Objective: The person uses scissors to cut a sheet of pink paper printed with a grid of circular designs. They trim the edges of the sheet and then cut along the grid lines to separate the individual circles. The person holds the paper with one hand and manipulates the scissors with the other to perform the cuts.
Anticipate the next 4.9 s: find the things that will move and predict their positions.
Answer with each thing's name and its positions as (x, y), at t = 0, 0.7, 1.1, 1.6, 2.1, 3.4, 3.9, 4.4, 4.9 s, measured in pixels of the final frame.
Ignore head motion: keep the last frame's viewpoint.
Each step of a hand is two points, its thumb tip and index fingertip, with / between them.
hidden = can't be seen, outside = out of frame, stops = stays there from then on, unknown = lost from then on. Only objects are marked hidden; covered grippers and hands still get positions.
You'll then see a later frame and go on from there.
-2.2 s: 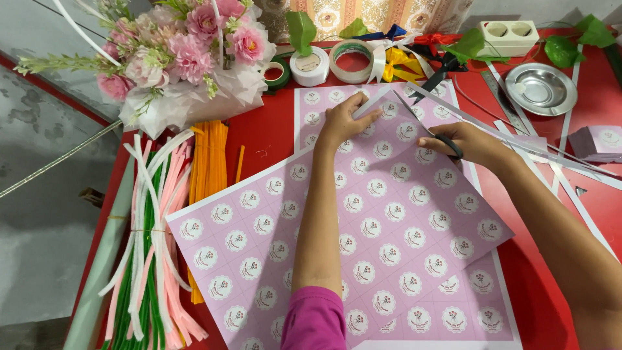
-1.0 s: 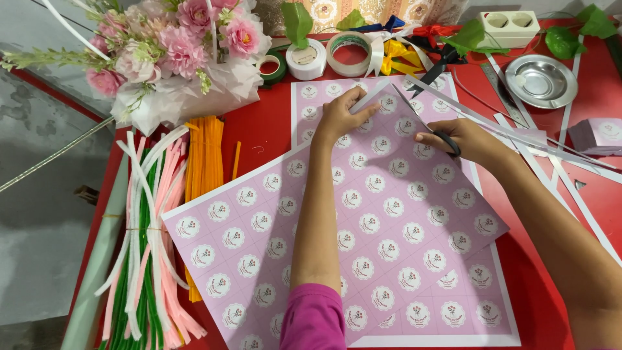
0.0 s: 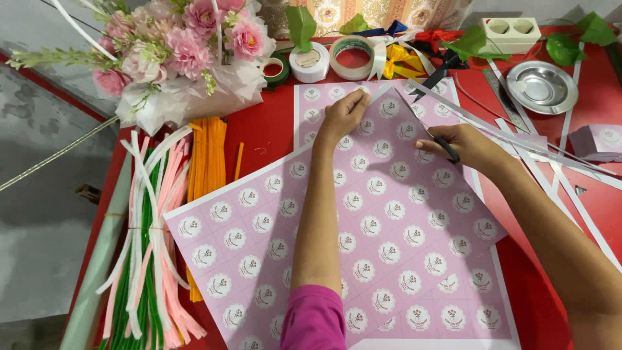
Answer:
black-handled scissors: (429, 134) (431, 134) (431, 134) (431, 134) (428, 132) (421, 122) stops
left hand: (368, 101)/(371, 109) (368, 101)/(372, 108) (368, 101)/(372, 109) (367, 101)/(372, 109) (369, 98)/(358, 113) (369, 99)/(360, 114) (366, 102)/(370, 112) stops
right hand: (416, 144)/(435, 154) (416, 144)/(438, 154) (418, 143)/(440, 153) (417, 144)/(438, 152) (418, 148)/(452, 143) (406, 132)/(432, 142) (409, 136)/(423, 144) (407, 135)/(425, 142) (410, 131)/(424, 138)

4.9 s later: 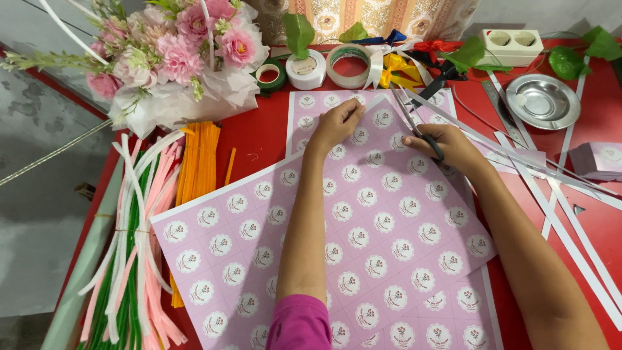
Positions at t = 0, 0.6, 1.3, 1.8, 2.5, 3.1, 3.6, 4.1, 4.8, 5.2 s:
pink sheet printed with circles: (331, 228) (330, 229) (335, 224) (337, 224) (334, 232) (461, 266) (459, 269) (432, 183) (374, 196) (369, 206)
black-handled scissors: (417, 130) (474, 102) (471, 101) (455, 103) (426, 126) outside outside (495, 333) (482, 314) (457, 332)
long white trimmed paper strip: (503, 151) (512, 159) (511, 153) (563, 177) stops
left hand: (361, 112)/(363, 120) (359, 108)/(361, 117) (362, 104)/(352, 118) (363, 105)/(354, 119) (372, 103)/(375, 109) (321, 198)/(327, 177) (334, 145)/(343, 134) outside outside outside
right hand: (405, 141)/(419, 148) (485, 87)/(455, 103) (464, 95)/(450, 104) (451, 109)/(433, 115) (420, 145)/(422, 139) outside outside (483, 312)/outside (476, 291)/(484, 328) (449, 309)/(457, 349)

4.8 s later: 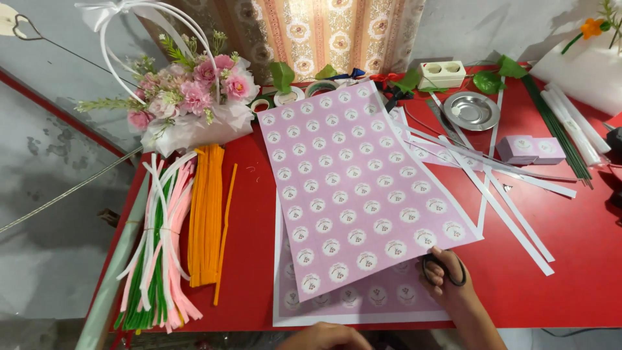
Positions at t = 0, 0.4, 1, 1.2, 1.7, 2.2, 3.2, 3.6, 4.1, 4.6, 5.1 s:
pink sheet printed with circles: (350, 185) (343, 186) (340, 185) (337, 186) (338, 189) (336, 180) (338, 179) stops
black-handled scissors: (439, 264) (418, 276) (461, 268) (455, 268) (451, 268) (486, 272) (463, 266) (463, 265) (462, 263) (460, 261) (458, 259)
left hand: outside/(371, 346) (382, 295)/(383, 301) (383, 275)/(384, 298) (386, 276)/(390, 298) (425, 269)/(406, 291) (414, 240)/(429, 260) (403, 247)/(420, 244) (405, 246)/(421, 243) (404, 245)/(419, 242) (406, 242)/(419, 239) (410, 240)/(424, 237)
right hand: (433, 247)/(442, 275) (411, 259)/(420, 289) (454, 266)/(450, 278) (446, 268)/(446, 277) (438, 271)/(432, 270) (461, 303)/(462, 263) (472, 295)/(437, 271) (476, 294)/(438, 270) (473, 291)/(437, 270) (467, 288)/(438, 267) (457, 285)/(438, 268)

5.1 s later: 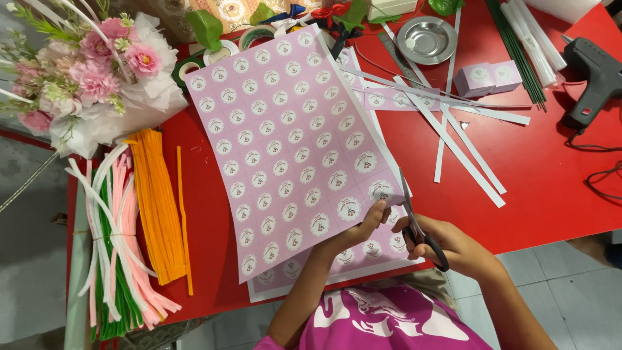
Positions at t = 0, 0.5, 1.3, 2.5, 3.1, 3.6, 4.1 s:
pink sheet printed with circles: (288, 149) (287, 148) (285, 146) (286, 143) (289, 146) (287, 135) (289, 134)
black-handled scissors: (413, 222) (412, 221) (412, 221) (413, 219) (419, 225) (427, 208) (430, 209)
left hand: (369, 204)/(382, 200) (364, 205)/(378, 201) (365, 205)/(378, 202) (371, 205)/(380, 200) (413, 252)/(417, 247) unknown
right hand: (412, 251)/(397, 231) (411, 249)/(398, 230) (409, 247)/(396, 231) (409, 240)/(400, 234) (412, 234)/(407, 241) (423, 218)/(414, 225) (426, 215)/(417, 223)

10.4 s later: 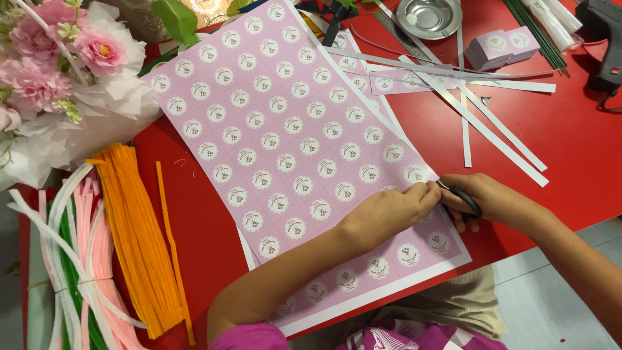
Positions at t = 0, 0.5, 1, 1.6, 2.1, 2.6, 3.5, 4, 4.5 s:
pink sheet printed with circles: (287, 134) (293, 143) (299, 154) (301, 149) (301, 150) (300, 149) (296, 147) stops
black-handled scissors: (447, 189) (451, 192) (455, 199) (464, 223) (463, 208) (455, 202) (430, 175) stops
left hand: (408, 201)/(430, 189) (390, 150)/(408, 127) (392, 116)/(377, 118) (393, 119)/(373, 115) stops
right hand: (443, 193)/(444, 209) (441, 208)/(450, 205) (461, 235)/(464, 221) (472, 240)/(445, 245) (459, 228)/(467, 230) (455, 222)/(433, 208) (425, 201)/(443, 205) (421, 203)/(437, 204) (424, 205)/(425, 205)

